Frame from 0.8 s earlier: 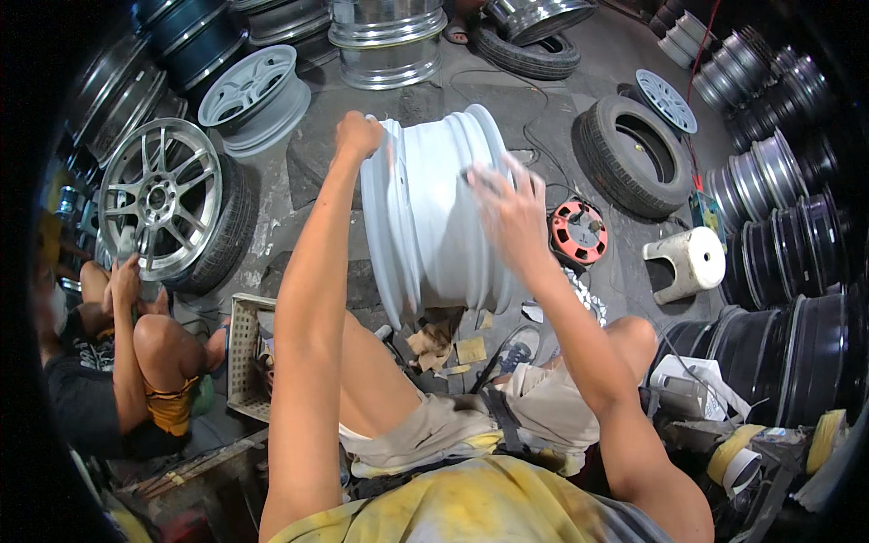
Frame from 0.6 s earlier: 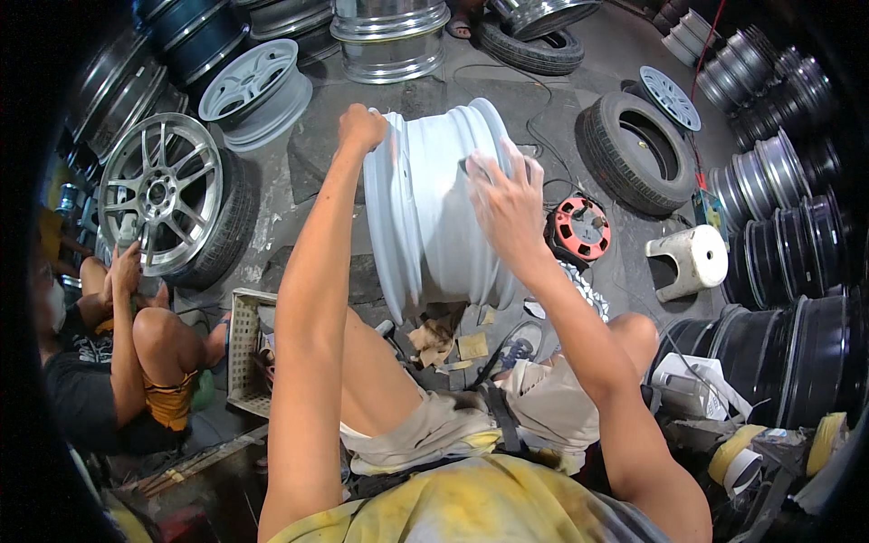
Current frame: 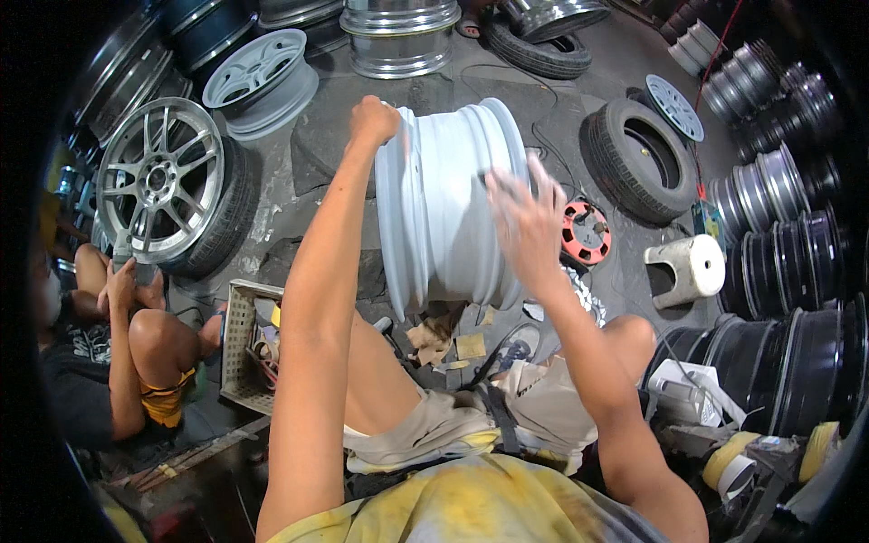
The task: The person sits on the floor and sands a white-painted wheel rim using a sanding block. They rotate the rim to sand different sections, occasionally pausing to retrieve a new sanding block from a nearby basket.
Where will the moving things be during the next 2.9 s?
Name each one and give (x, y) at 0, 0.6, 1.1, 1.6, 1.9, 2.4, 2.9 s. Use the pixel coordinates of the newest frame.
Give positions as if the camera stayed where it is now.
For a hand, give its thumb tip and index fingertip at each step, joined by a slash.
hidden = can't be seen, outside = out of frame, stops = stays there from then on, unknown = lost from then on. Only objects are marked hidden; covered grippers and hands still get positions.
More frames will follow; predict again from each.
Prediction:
white-painted wheel rim: (449, 206) (451, 208) (443, 202) (433, 199) (448, 198) (437, 187) (437, 187)
small dark sanding block: (486, 181) (493, 142) (522, 227) (542, 300) stops
left hand: (387, 107)/(378, 111) (389, 104)/(378, 109) (471, 110)/(468, 92) (488, 191)/(486, 148) (489, 213)/(486, 197) (309, 136)/(325, 149) (334, 115)/(338, 118)
right hand: (499, 200)/(495, 177) (497, 168)/(492, 149) (593, 270)/(580, 267) (540, 299)/(540, 295) (521, 324)/(527, 300) (559, 266)/(562, 254) (541, 314)/(540, 305)

